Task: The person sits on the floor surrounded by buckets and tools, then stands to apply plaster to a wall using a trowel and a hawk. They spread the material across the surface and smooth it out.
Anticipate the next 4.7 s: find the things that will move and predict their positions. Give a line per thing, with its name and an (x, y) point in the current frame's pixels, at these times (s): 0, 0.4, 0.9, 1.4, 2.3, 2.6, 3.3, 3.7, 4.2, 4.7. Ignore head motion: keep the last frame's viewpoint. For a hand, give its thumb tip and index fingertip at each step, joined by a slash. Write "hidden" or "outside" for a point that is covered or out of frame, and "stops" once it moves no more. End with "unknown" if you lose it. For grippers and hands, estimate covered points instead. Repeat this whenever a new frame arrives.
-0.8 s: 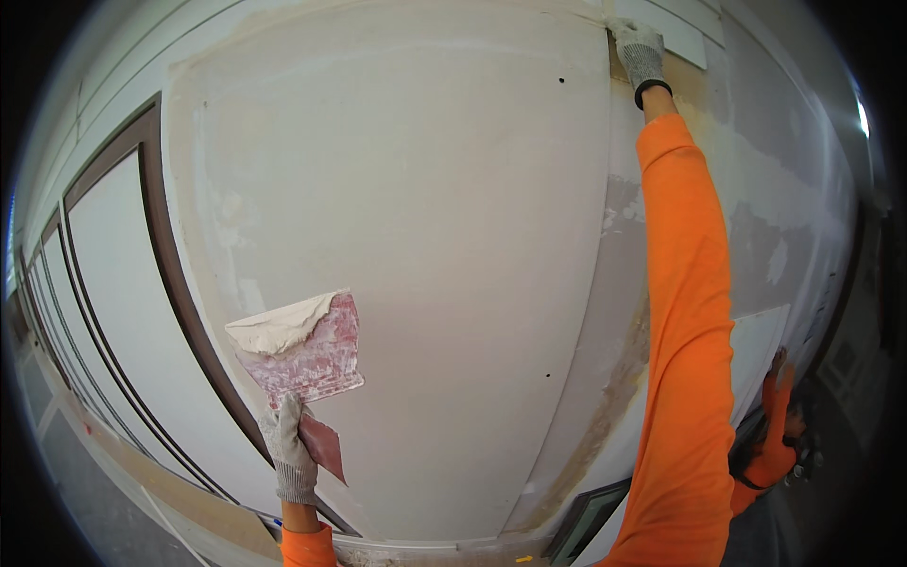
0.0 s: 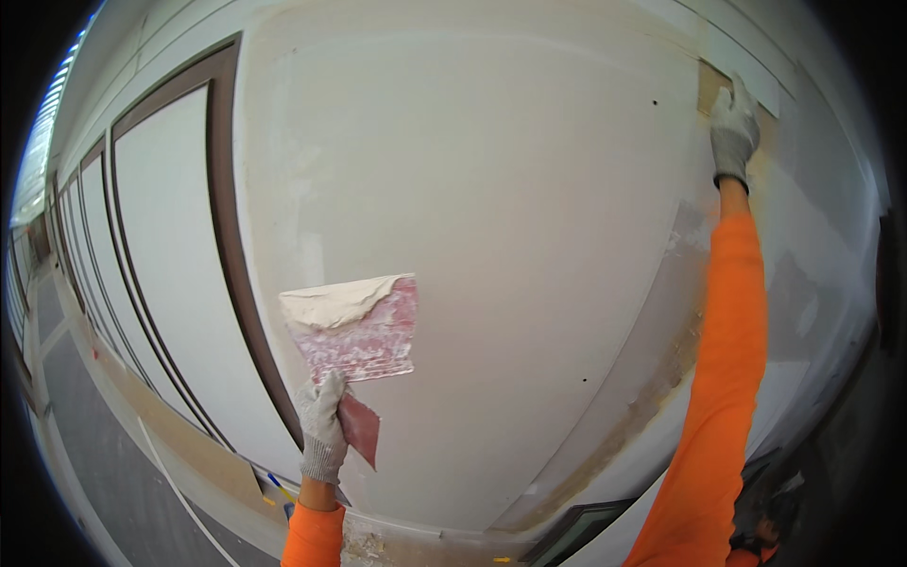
wide red plaster scraper: (354, 329) (396, 332) (483, 187) (669, 20) outside (629, 36) outside (509, 13) (570, 15) (632, 26)
small red putty scraper: (359, 428) (393, 434) (363, 448) (307, 468) (299, 500) (285, 526) (298, 541) (289, 549) (316, 532) (304, 545)
left hand: (343, 377)/(351, 394) (363, 375)/(377, 384) (340, 384)/(366, 381) (287, 426)/(301, 428) (286, 468)/(298, 470) (272, 496)/(285, 499) (283, 513)/(294, 515) (276, 526)/(285, 527) (303, 502)/(316, 504) (284, 517)/(297, 520)
right hand: (722, 89)/(726, 76) (395, 372)/(404, 351) (487, 242)/(489, 192) outside/(649, 12) outside outside outside outside outside outside

